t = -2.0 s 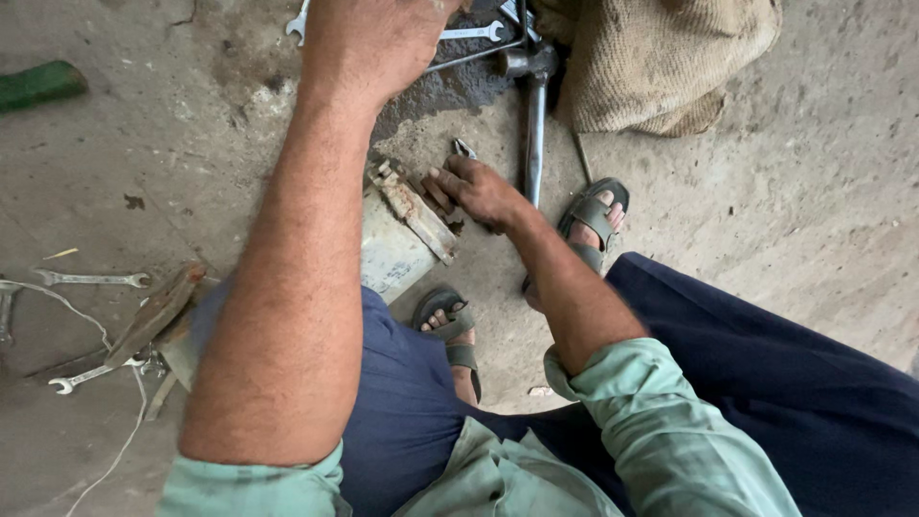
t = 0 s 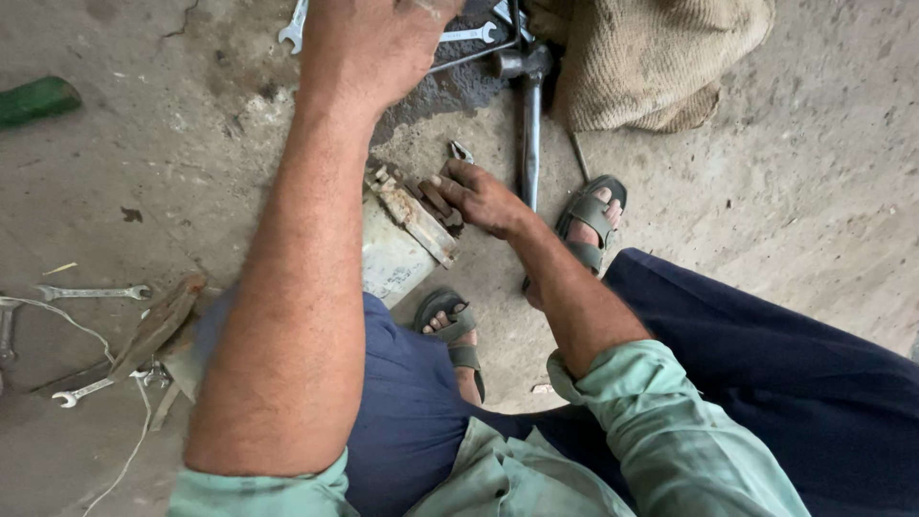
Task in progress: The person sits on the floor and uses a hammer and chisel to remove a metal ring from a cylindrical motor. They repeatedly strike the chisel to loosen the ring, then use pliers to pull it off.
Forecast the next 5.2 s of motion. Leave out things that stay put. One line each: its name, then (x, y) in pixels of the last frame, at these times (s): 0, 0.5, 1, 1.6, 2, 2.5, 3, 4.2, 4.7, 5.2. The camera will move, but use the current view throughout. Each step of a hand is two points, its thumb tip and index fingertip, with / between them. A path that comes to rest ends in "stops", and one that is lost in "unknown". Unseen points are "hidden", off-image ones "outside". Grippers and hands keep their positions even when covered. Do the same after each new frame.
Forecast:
combination pliers: (461, 152) (461, 152) (461, 152) (461, 152) (461, 152) (464, 180) (458, 215) (447, 228) (453, 220) (455, 213)
left hand: outside (415, 14)/(423, 11) (430, 20)/(424, 11) (436, 214)/(428, 156) (435, 231)/(423, 185) (437, 234)/(419, 185) (441, 232)/(403, 183) (429, 222)/(407, 189) (430, 215)/(412, 185) (434, 210)/(419, 191)
right hand: (428, 178)/(432, 185) (431, 176)/(441, 180) (436, 192)/(429, 186) (431, 181)/(431, 180) (428, 182)/(428, 178) (480, 213)/(482, 199) (462, 240)/(463, 231) (475, 252)/(467, 240) (472, 253)/(457, 234) (472, 247)/(460, 229)

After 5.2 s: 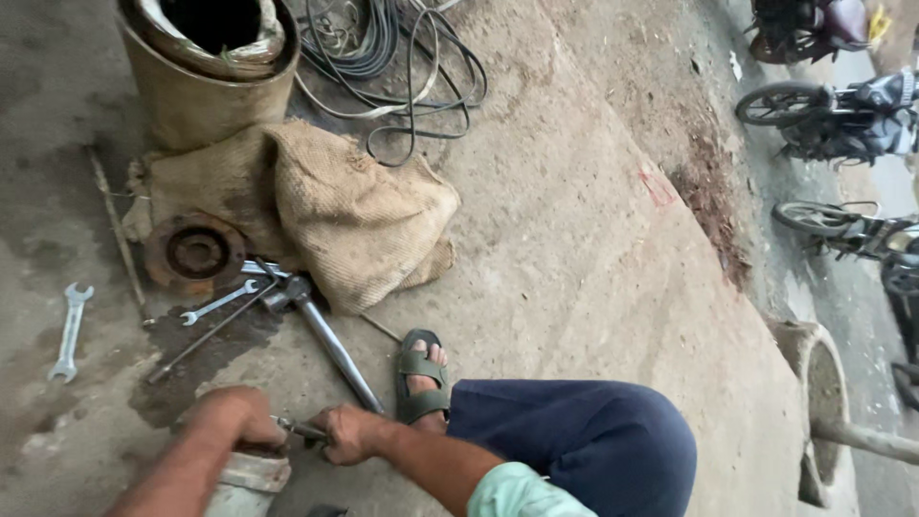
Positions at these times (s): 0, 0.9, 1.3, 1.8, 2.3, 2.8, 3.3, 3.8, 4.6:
left hand: (270, 442)/(254, 431) (279, 433)/(255, 410) (281, 443)/(255, 423) (286, 444)/(266, 422) (286, 438)/(266, 415) (282, 432)/(258, 407) (284, 444)/(262, 421) (280, 438)/(259, 413) (277, 446)/(245, 420)
right hand: (327, 454)/(312, 443) (324, 445)/(320, 434) (321, 451)/(313, 438) (317, 452)/(303, 439) (323, 445)/(312, 427) (317, 451)/(329, 435) (319, 452)/(329, 430) (319, 450)/(308, 431) (308, 456)/(305, 436)

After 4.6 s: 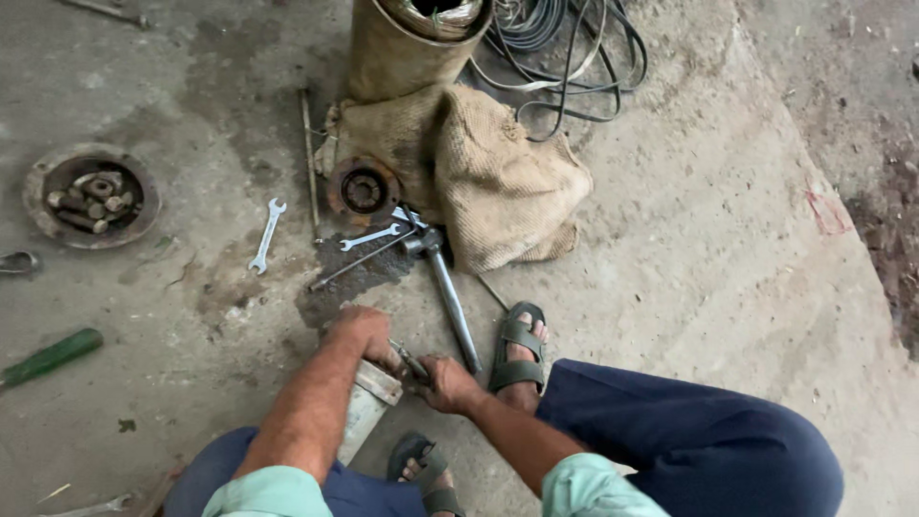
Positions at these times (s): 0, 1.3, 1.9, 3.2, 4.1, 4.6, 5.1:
combination pliers: (416, 368) (419, 365) (421, 361) (431, 356) (412, 348) stops
left hand: (394, 372)/(372, 343) (396, 371)/(377, 344) (386, 360)/(378, 344) (391, 357)/(387, 340) (398, 353)/(387, 325) (401, 351)/(391, 330) (401, 354)/(393, 333)
right hand: (414, 388)/(414, 371) (420, 386)/(419, 368) (422, 386)/(430, 368) (436, 374)/(456, 360) (404, 342)/(407, 345) (421, 347)/(424, 344) (418, 351)/(423, 346)

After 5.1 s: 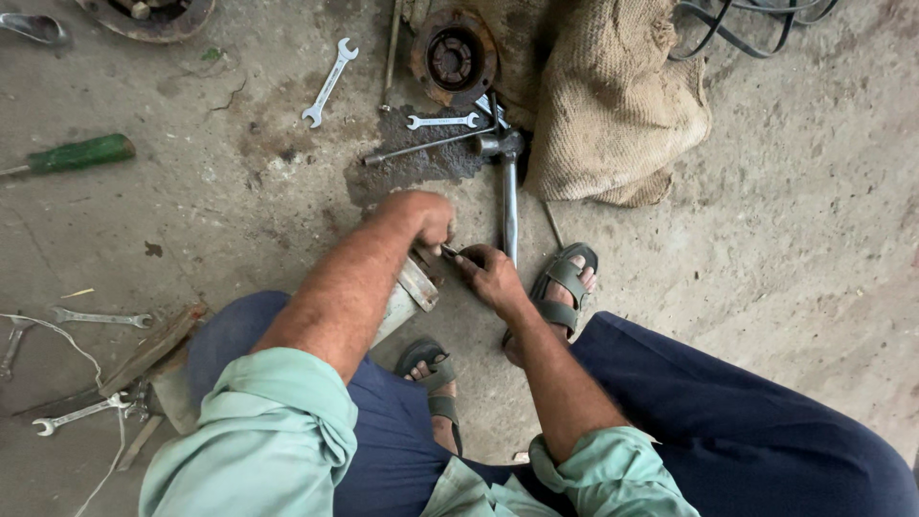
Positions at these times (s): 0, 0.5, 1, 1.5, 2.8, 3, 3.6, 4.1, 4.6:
combination pliers: (454, 257) (459, 262) (471, 261) (487, 258) (475, 260) stops
left hand: (443, 258)/(438, 234) (448, 252)/(445, 231) (457, 246)/(454, 227) (468, 245)/(465, 225) (462, 231)/(459, 217) (463, 228)/(461, 214) (463, 222)/(462, 211) (465, 226)/(465, 219) (460, 231)/(460, 226)

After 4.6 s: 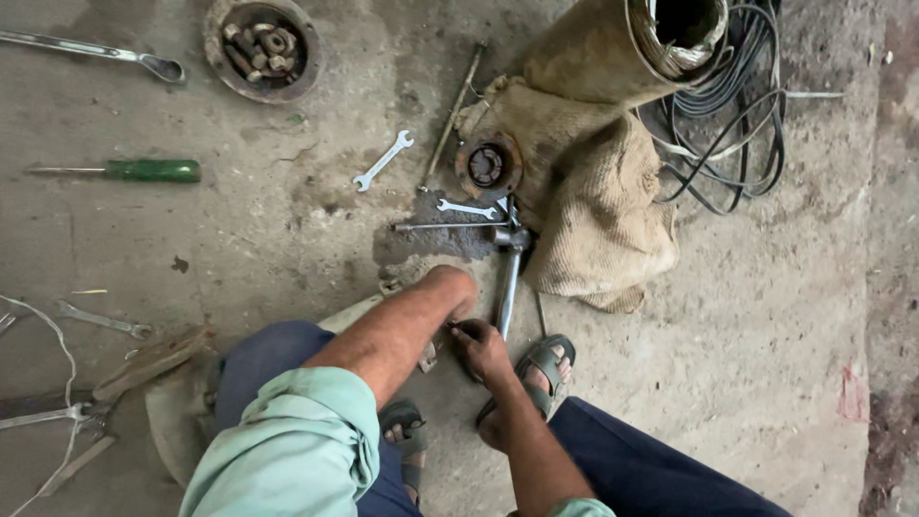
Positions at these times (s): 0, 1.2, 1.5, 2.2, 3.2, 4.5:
combination pliers: (459, 335) (453, 328) (454, 328) (462, 361) stops
dark steel chisel: (37, 402) (37, 402) (37, 402) (37, 402) (37, 402) (65, 413)
left hand: (459, 308)/(460, 304) (476, 256)/(479, 255) (490, 184)/(474, 151) (469, 167)/(458, 156) (507, 175)/(490, 156) (54, 410)/(40, 385)
right hand: (453, 328)/(456, 325) (447, 328)/(455, 325) (447, 329)/(455, 323) (406, 293)/(415, 298) (403, 291)/(400, 289) (496, 318)/(522, 311)

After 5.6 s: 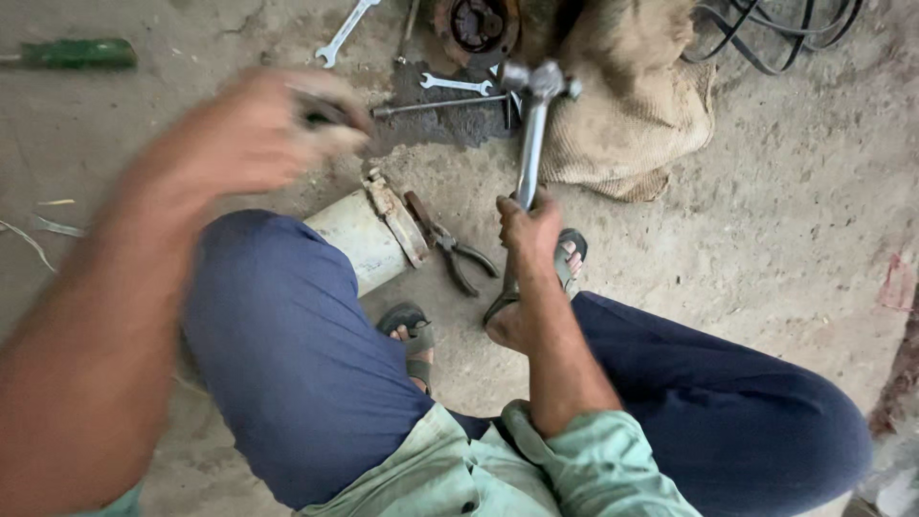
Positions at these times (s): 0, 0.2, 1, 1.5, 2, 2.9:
ball-peen hammer with steel handle: (531, 146) (609, 149) (573, 219) (580, 124) (593, 76) (605, 64)
dark steel chisel: (324, 113) (417, 163) (396, 162) (397, 165) stops
left hand: (340, 145)/(345, 140) (432, 191)/(427, 185) (421, 191)/(412, 182) (404, 200)/(413, 187) (403, 202)/(405, 180) (403, 196)/(406, 177)
right hand: (501, 197)/(510, 202) (529, 203)/(549, 202) (524, 256)/(544, 259) (542, 179)/(573, 178) (542, 143)/(555, 130) (559, 133)/(579, 118)

